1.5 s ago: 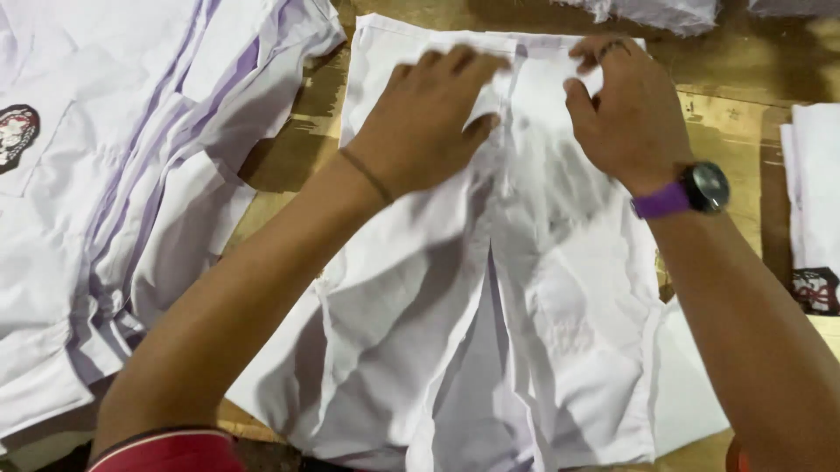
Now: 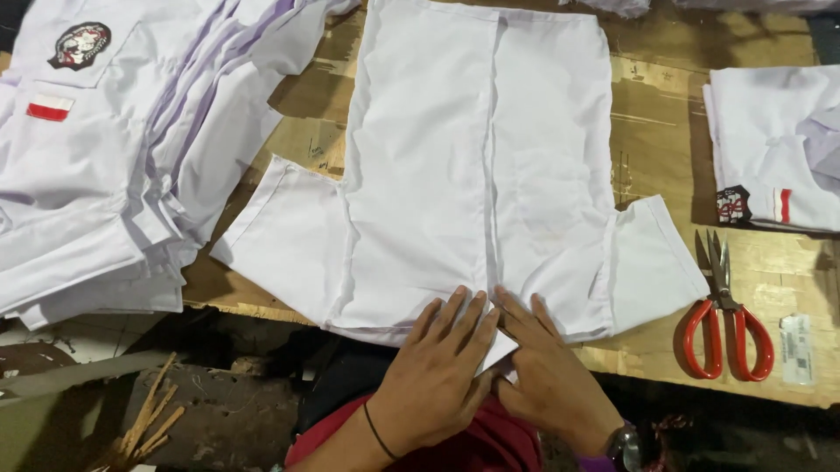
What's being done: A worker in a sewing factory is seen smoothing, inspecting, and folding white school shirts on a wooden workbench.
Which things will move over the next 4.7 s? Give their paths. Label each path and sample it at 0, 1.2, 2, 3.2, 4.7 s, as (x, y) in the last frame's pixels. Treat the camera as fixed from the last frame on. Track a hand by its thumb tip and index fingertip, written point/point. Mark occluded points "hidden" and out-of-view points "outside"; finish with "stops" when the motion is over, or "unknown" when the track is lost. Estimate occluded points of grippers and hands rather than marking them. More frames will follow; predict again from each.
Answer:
white short-sleeved school shirt: (483, 184) (477, 193) stops
left hand: (496, 372)/(498, 311) (431, 374)/(447, 354) (449, 390)/(445, 382) (457, 375)/(485, 360) (468, 379)/(484, 374)
right hand: (507, 373)/(482, 310) (526, 384)/(511, 374) (516, 396)/(505, 383) (491, 396)/(496, 384) (510, 371)/(508, 344)

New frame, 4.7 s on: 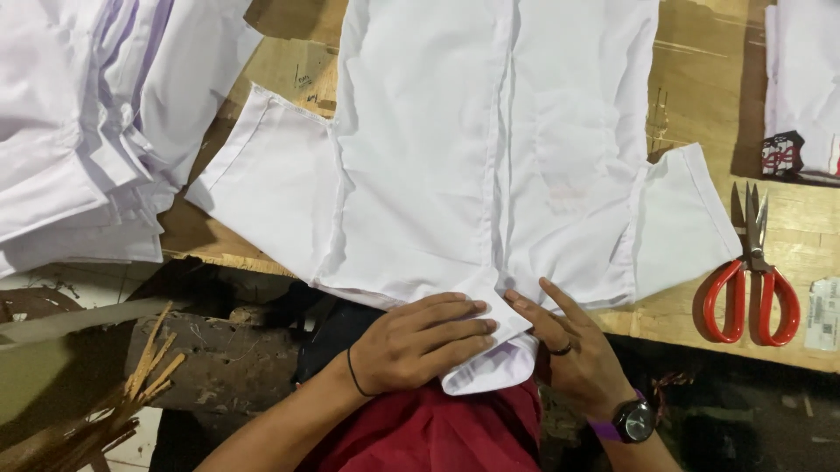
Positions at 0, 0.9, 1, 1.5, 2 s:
left hand: (474, 343)/(491, 338) (462, 174)/(505, 175) (475, 167)/(498, 172) (495, 145)/(510, 145) (521, 113)/(526, 44)
right hand: (518, 333)/(518, 305) (526, 328)/(498, 313) stops

